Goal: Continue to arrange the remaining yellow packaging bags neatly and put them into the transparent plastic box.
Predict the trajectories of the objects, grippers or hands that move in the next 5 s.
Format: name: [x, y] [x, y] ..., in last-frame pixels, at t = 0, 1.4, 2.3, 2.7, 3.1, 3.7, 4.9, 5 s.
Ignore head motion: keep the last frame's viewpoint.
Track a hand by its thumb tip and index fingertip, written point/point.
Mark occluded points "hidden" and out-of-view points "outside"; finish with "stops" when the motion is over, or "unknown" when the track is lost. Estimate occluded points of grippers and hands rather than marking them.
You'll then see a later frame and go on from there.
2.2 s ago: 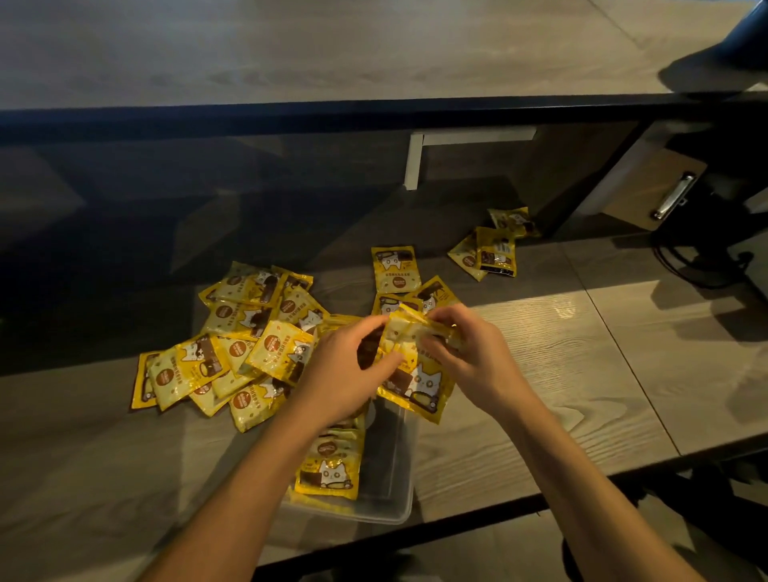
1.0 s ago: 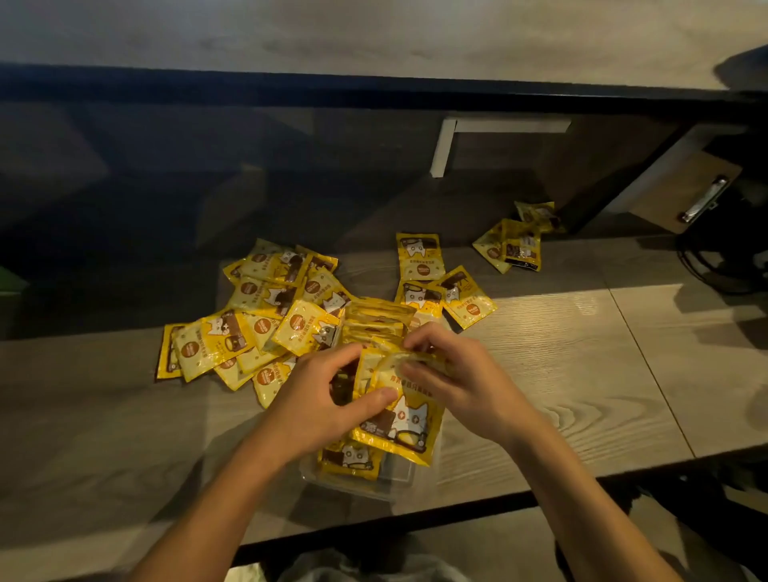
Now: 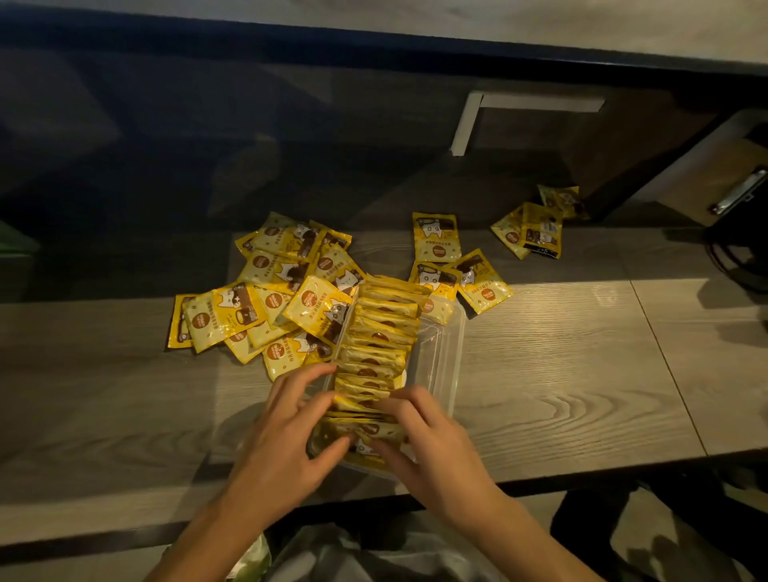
stack of yellow packets: [364, 434] [369, 423] [378, 419] [378, 419] [378, 419] hidden hidden hidden
left hand: [350, 444]/[345, 404] [353, 429]/[355, 386] [390, 400]/[380, 335] [360, 403]/[372, 363] [360, 383]/[370, 357] [371, 373]/[376, 323] [376, 359]/[369, 307] [377, 356]/[369, 306]
right hand: [373, 445]/[372, 404] [388, 414]/[383, 409] [394, 368]/[400, 337] [395, 384]/[387, 338] [375, 419]/[393, 335] [403, 353]/[430, 301] [375, 466]/[388, 343] [365, 462]/[383, 348]

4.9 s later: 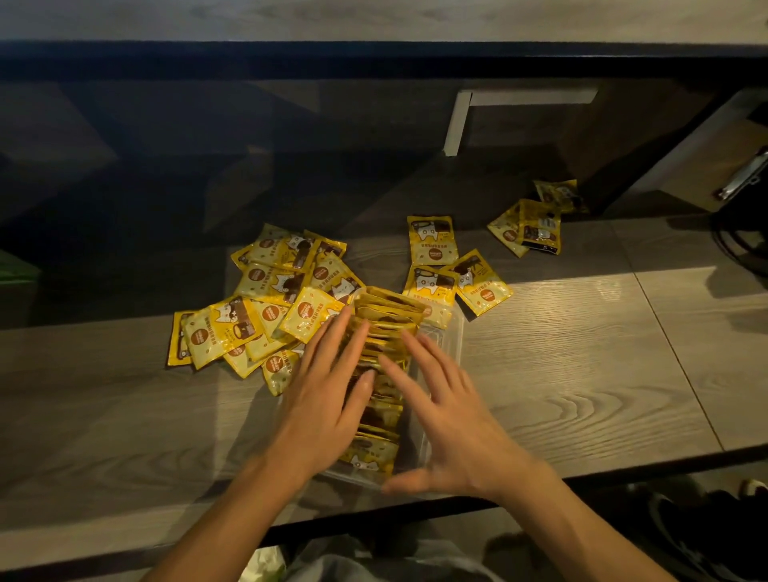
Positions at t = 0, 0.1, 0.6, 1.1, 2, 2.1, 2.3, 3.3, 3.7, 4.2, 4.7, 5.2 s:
yellow cat-print packet: [481, 283] [481, 283] [481, 283] [481, 283] [478, 272] [483, 265] [489, 250] [464, 237] [455, 233] [442, 252] [444, 264] [446, 248]
yellow cat-print packet: [540, 227] [540, 227] [540, 227] [540, 227] [540, 227] [540, 227] [540, 227] [531, 221] [541, 230] [508, 259] [446, 267] [448, 249]
left hand: [372, 369]/[363, 316] [373, 366]/[363, 315] [361, 368]/[351, 322] [372, 336]/[360, 292] [455, 275]/[455, 251] [458, 272]/[457, 247] [481, 270]/[465, 213] [473, 236]/[465, 238] [455, 239]/[455, 235] [442, 255]/[451, 240] [440, 264]/[443, 255] [443, 248]/[443, 240]
right hand: [375, 479]/[383, 352] [365, 475]/[378, 357] [368, 441]/[377, 363] [423, 367]/[434, 315] [488, 283]/[487, 288] [508, 269]/[505, 269] [522, 246]/[515, 237] [514, 233]/[544, 224] [542, 237]/[539, 227] [510, 265]/[506, 250] [513, 240]/[510, 251] [506, 230]/[506, 221]

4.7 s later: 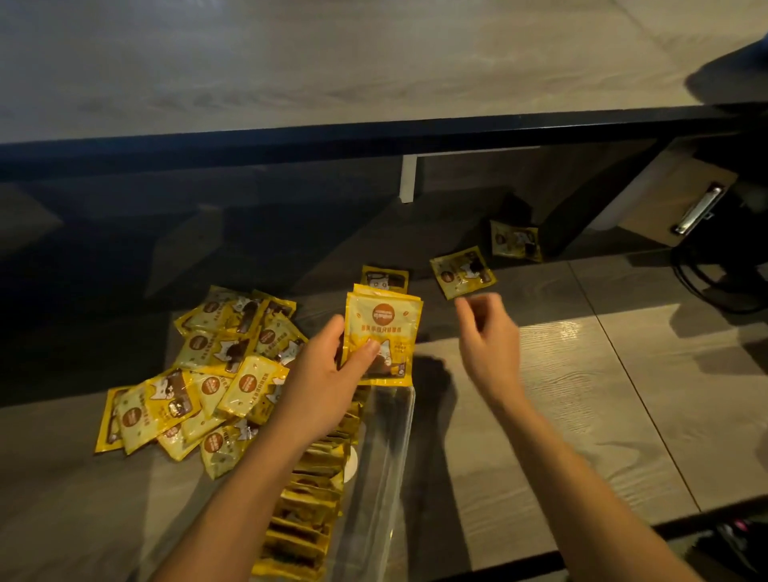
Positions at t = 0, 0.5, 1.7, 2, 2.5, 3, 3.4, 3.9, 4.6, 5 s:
yellow cat-print packet: [383, 332] [388, 312] [339, 353] [350, 380] [313, 495] outside [288, 563] [284, 557] [270, 567] hidden
yellow cat-print packet: [382, 340] [386, 317] [339, 361] [349, 389] [311, 501] outside [286, 568] [282, 562] [266, 579] hidden
yellow cat-print packet: [463, 272] [456, 273] [385, 373] [346, 399] [307, 511] outside [282, 577] [279, 568] outside hidden
left hand: [375, 336]/[378, 327] [380, 316]/[380, 308] [328, 349]/[348, 330] [343, 368]/[353, 357] [292, 506]/[306, 452] outside/[250, 547] [238, 557]/[255, 541] [255, 563]/[263, 544] outside/[268, 523] outside/[289, 551]
right hand: [457, 300]/[457, 310] [465, 277]/[465, 267] [389, 367]/[393, 343] [351, 388]/[379, 341] [318, 493]/[319, 438] outside/[308, 543] [296, 568]/[293, 543] [285, 571]/[293, 536] [323, 531]/[322, 511] [310, 530]/[311, 489]

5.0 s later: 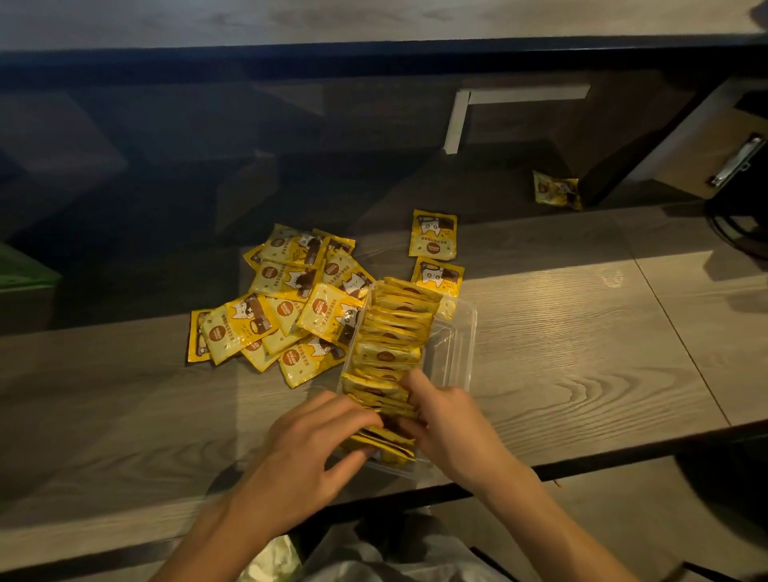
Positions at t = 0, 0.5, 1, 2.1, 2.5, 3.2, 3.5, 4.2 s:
small bunch of yellow packets: hidden hidden hidden hidden hidden [372, 430] [378, 430] [470, 363]
left hand: [373, 454]/[383, 425] [359, 479]/[374, 447] [410, 436]/[388, 367] [390, 401]/[374, 341] [383, 411]/[378, 340] [365, 445]/[366, 408] [374, 432]/[378, 413] [404, 418]/[398, 360]
right hand: [392, 418]/[393, 384] [392, 424]/[390, 412] [408, 404]/[401, 363] [415, 384]/[438, 333] [390, 389]/[425, 347] [387, 453]/[389, 417] [395, 439]/[397, 440] [498, 379]/[497, 374]

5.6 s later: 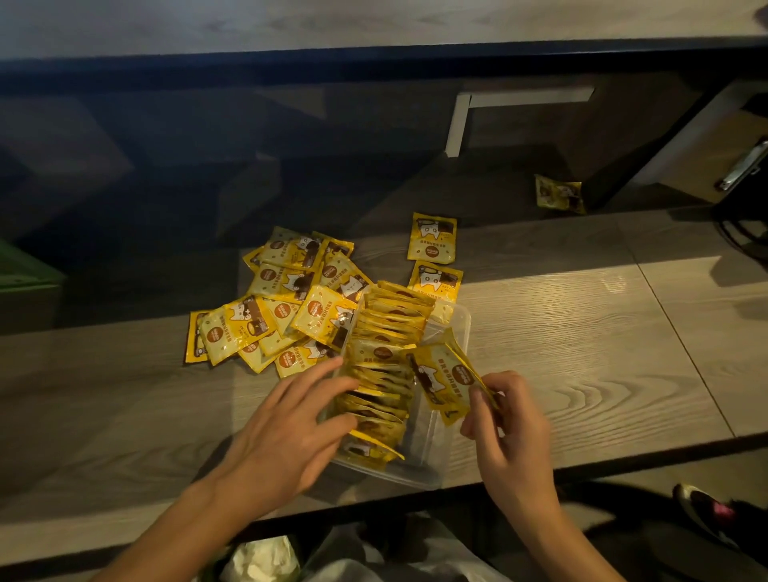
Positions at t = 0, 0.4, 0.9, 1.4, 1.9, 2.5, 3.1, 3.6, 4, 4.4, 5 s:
yellow cat-print packet: [432, 238] [432, 238] [432, 238] [432, 238] [432, 238] [434, 238] [444, 235] [420, 213] [376, 223] [375, 226] [469, 213]
yellow cat-print packet: [434, 287] [434, 287] [434, 287] [434, 287] [434, 287] [434, 287] [434, 287] [434, 287] [427, 283] [441, 285] [480, 207]
small bunch of yellow packets: [450, 377] [460, 385] [453, 359] [443, 346] [462, 335] [452, 343] stops
left hand: [332, 446]/[348, 426] [410, 450]/[409, 385] [403, 446]/[407, 376] [438, 349]/[455, 290] [460, 308]/[471, 278] [418, 234]/[405, 238] [411, 240]/[402, 252] [405, 213]/[410, 210] [359, 206]/[364, 198] [364, 221]/[362, 204] [460, 197]/[463, 194]
right hand: [470, 395]/[467, 390] [482, 398]/[481, 398] [468, 362]/[467, 371] [443, 360]/[455, 362] [455, 336]/[472, 319] [432, 236]/[436, 210] [448, 230]/[456, 221] [456, 213]/[435, 234] [423, 279]/[396, 253] [442, 277]/[441, 256] [488, 212]/[479, 233]

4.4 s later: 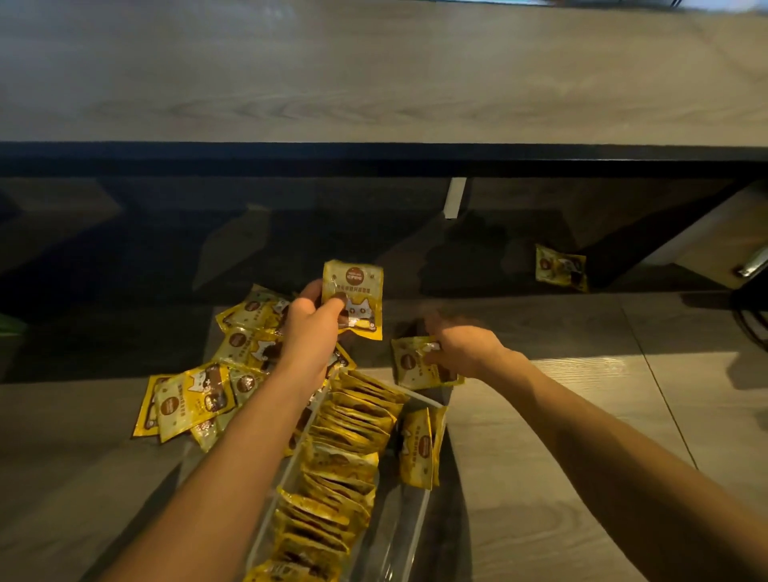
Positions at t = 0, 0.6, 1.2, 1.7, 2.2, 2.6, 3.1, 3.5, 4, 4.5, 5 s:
yellow cat-print packet: [353, 299] [454, 300] [464, 307] [455, 296] [448, 295] [420, 335] [429, 420] [457, 441] [445, 506] [415, 483] [420, 455]
yellow cat-print packet: [424, 362] [464, 297] [472, 308] [463, 297] [456, 298] [428, 344] [432, 434] [458, 454] [442, 516] [412, 494] [418, 464]
yellow cat-print packet: [560, 268] [560, 268] [555, 264] [553, 276] [539, 291] [477, 350] [446, 414] [461, 430] [442, 497] [411, 480] [417, 454]
left hand: [341, 295]/[341, 276] [443, 282]/[447, 279] [450, 300]/[456, 290] [441, 290]/[450, 285] [433, 290]/[436, 277] [416, 320]/[417, 310] [412, 398]/[423, 386] [437, 405]/[453, 400] [438, 470]/[454, 429] [405, 460]/[418, 441] [400, 511]/[420, 403]
right hand: [426, 353]/[427, 327] [474, 298]/[463, 321] [555, 270]/[552, 267] [545, 276]/[560, 254] [544, 278]/[547, 270] [485, 341]/[477, 324] [456, 411]/[480, 393] [477, 430]/[491, 414] [445, 514]/[463, 503] [392, 515]/[415, 518] [409, 480]/[424, 480]

